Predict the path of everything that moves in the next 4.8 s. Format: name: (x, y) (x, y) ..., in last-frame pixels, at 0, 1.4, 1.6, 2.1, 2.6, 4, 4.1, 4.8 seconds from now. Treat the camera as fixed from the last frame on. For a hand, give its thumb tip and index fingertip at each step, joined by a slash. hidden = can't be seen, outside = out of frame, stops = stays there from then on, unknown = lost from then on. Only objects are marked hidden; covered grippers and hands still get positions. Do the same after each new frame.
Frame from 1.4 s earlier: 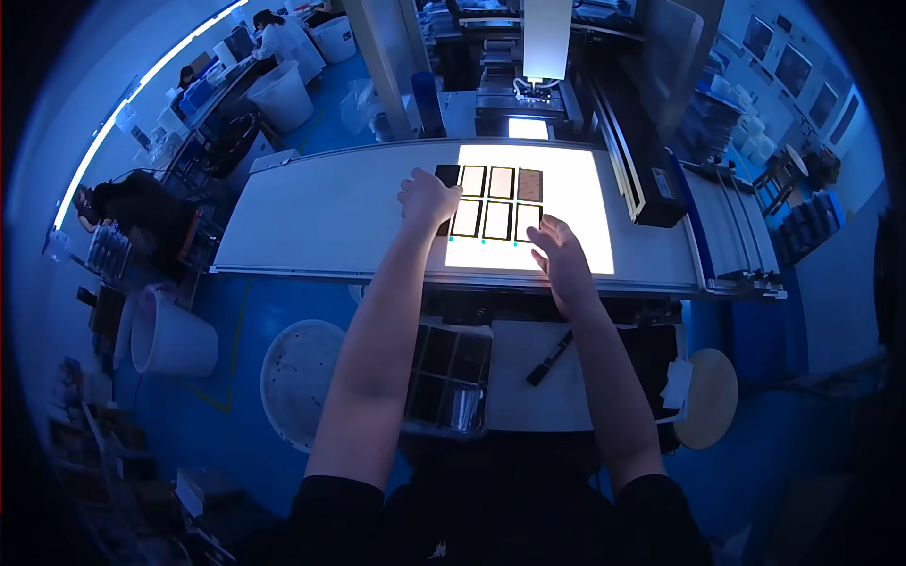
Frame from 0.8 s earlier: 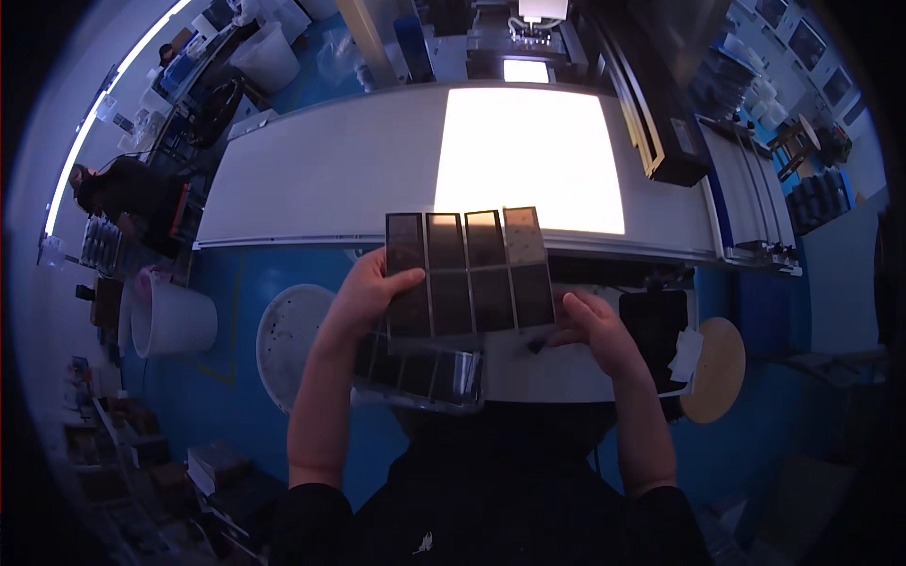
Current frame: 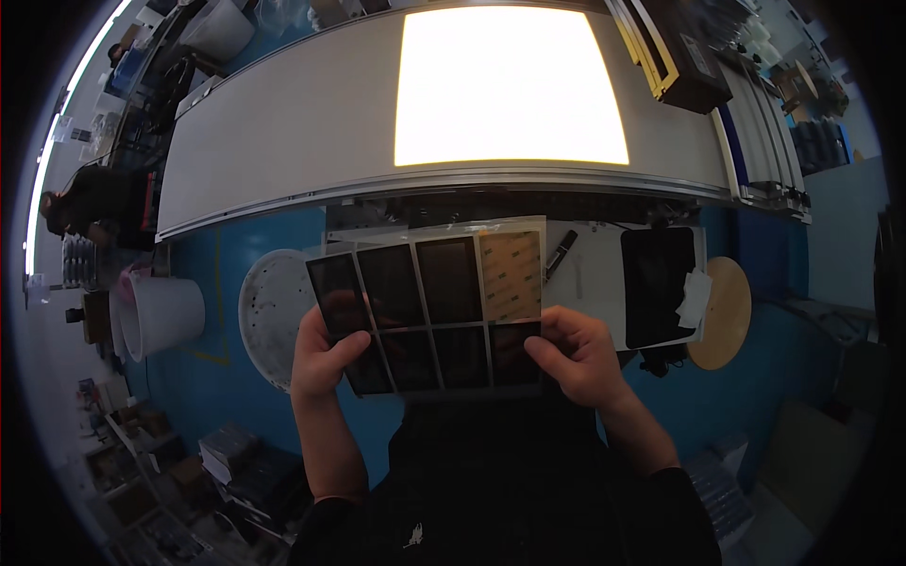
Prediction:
tan adhesive-backed rectangle: (510, 276) (510, 278) (513, 276) (490, 277) (491, 283) (588, 304) (586, 293) (505, 322)
left hand: (362, 340)/(363, 295) (366, 336)/(366, 297) (366, 339)/(367, 295) (386, 307)/(387, 293) (426, 268)/(421, 254) (442, 271)/(446, 272) (444, 278)/(449, 286) (487, 346)/(506, 274)
right hand: (535, 344)/(522, 330) (534, 346)/(521, 327) (534, 345)/(522, 327) (504, 326)/(511, 327) (513, 266)/(518, 243) (625, 317)/(637, 323) (621, 312)/(633, 317) (543, 362)/(533, 363)

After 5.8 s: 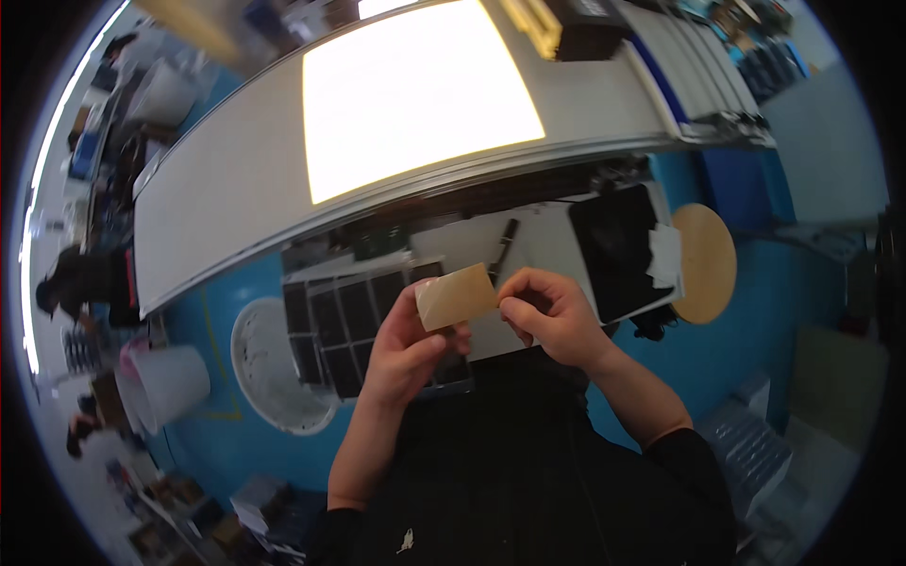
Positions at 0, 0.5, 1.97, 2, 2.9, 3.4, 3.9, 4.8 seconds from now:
tan adhesive-backed rectangle: (456, 297) (673, 179) hidden hidden hidden hidden hidden hidden
left hand: (443, 343)/(441, 281) (452, 366)/(452, 318) (456, 395)/(460, 361) (456, 392)/(461, 360) (458, 384)/(448, 377) (460, 382)/(455, 376) (459, 381)/(458, 379) (436, 356)/(431, 351)
right hand: (515, 302)/(510, 304) (688, 189)/(684, 197) (652, 180)/(653, 184) (646, 193)/(647, 202) (472, 369)/(477, 375) (475, 371)/(474, 372) (476, 379)/(471, 374) (472, 371)/(472, 379)

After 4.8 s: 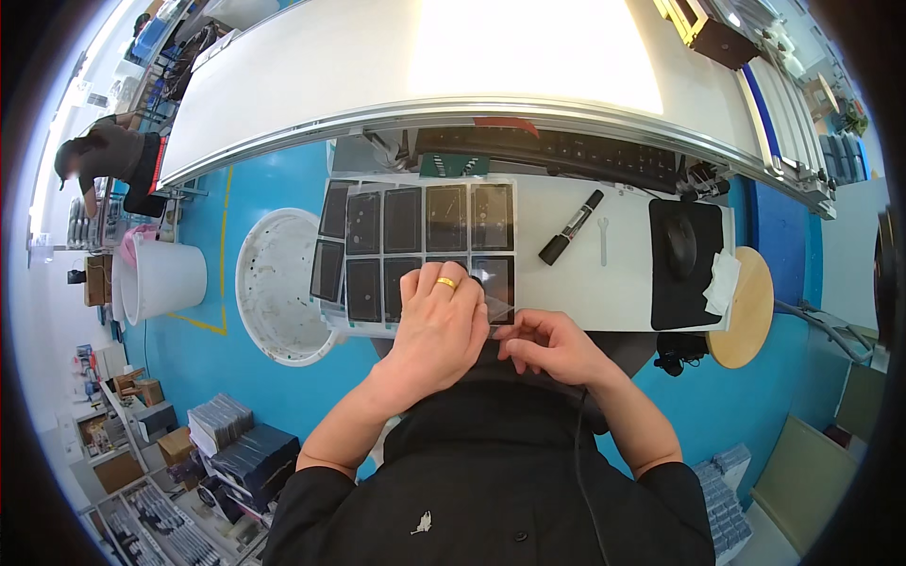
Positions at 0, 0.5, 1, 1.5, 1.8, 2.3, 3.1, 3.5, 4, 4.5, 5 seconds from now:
sheet of eight dark panels: (426, 255) (429, 255) (429, 257) (437, 255) (442, 252) (442, 255) (381, 171) (345, 30) (348, 35) (337, 30) (337, 30)
clear protective film: (439, 258) (456, 280) (292, 225) (198, 277) (295, 284) (295, 284) hidden hidden hidden hidden hidden
left hand: (483, 307)/(480, 300) (437, 251)/(427, 252) (251, 211)/(254, 221) (230, 271)/(233, 267) (326, 287)/(333, 290) (309, 311)/(339, 327) (300, 260)/(313, 212) (287, 75)/(303, 59) (284, 84)/(302, 68) (316, 139)/(308, 116) (469, 337)/(495, 278)
right hand: (513, 338)/(509, 347) (511, 329)/(509, 345) (519, 325)/(518, 341) (529, 325)/(530, 339) (533, 327)/(532, 339) (544, 325)/(544, 340) (510, 280)/(513, 293) (468, 155)/(455, 169) (687, 242)/(673, 247) (673, 255)/(690, 232) (668, 245)/(681, 224)

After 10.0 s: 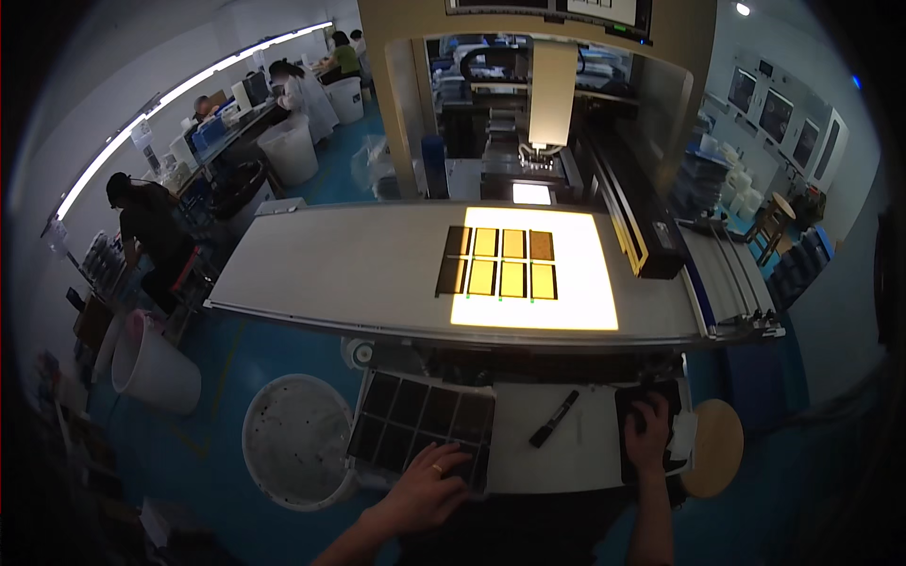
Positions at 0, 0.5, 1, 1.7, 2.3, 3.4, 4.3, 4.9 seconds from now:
sheet of eight dark panels: (418, 429) (418, 429) (430, 430) (434, 430) (430, 431) (430, 440) (388, 260) (404, 259)
clear protective film: hidden hidden hidden (459, 440) (310, 405) hidden hidden hidden
left hand: (468, 496)/(463, 489) (487, 497)/(485, 493) (478, 495)/(479, 489) (465, 463)/(463, 461) (273, 372)/(272, 375) (379, 480)/(392, 476) (332, 276)/(339, 263) (344, 285)/(328, 268)
right hand: (636, 419)/(641, 406) (597, 438)/(600, 434) (484, 491)/(485, 498) (491, 490)/(492, 497) (494, 488)/(500, 497) (506, 497)/(514, 509) (559, 458)/(556, 467) (561, 457)/(558, 465)

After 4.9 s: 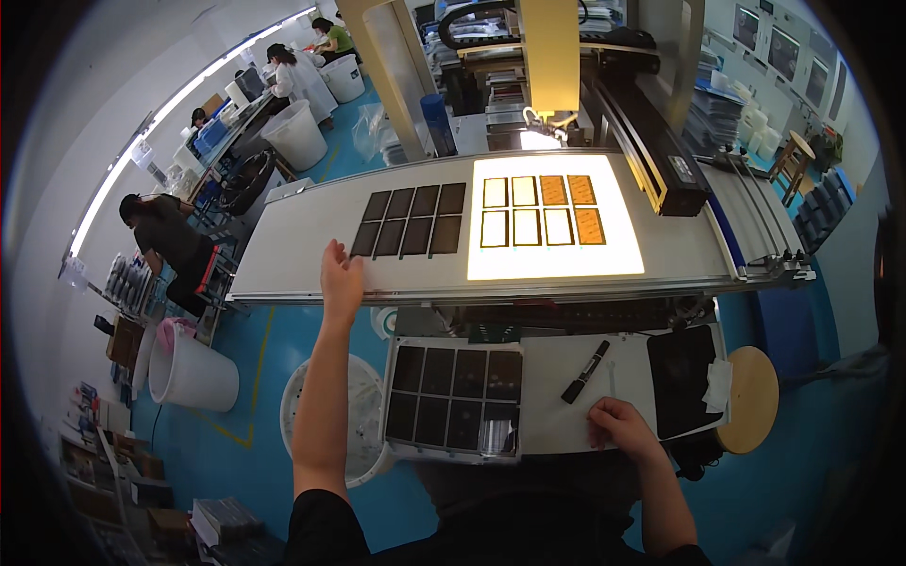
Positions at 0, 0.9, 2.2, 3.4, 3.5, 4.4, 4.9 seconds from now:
left hand: (359, 256)/(341, 242) (416, 291)/(378, 255) (504, 423)/(515, 380) (500, 461)/(496, 452) (501, 462)/(498, 453) (514, 463)/(517, 455) (514, 460)/(515, 458)
right hand: (595, 413)/(592, 422) (590, 419)/(589, 424) (580, 424)/(579, 430) (524, 454)/(530, 450) (524, 455)/(530, 451) (529, 466)/(529, 463) (527, 465)/(529, 460)

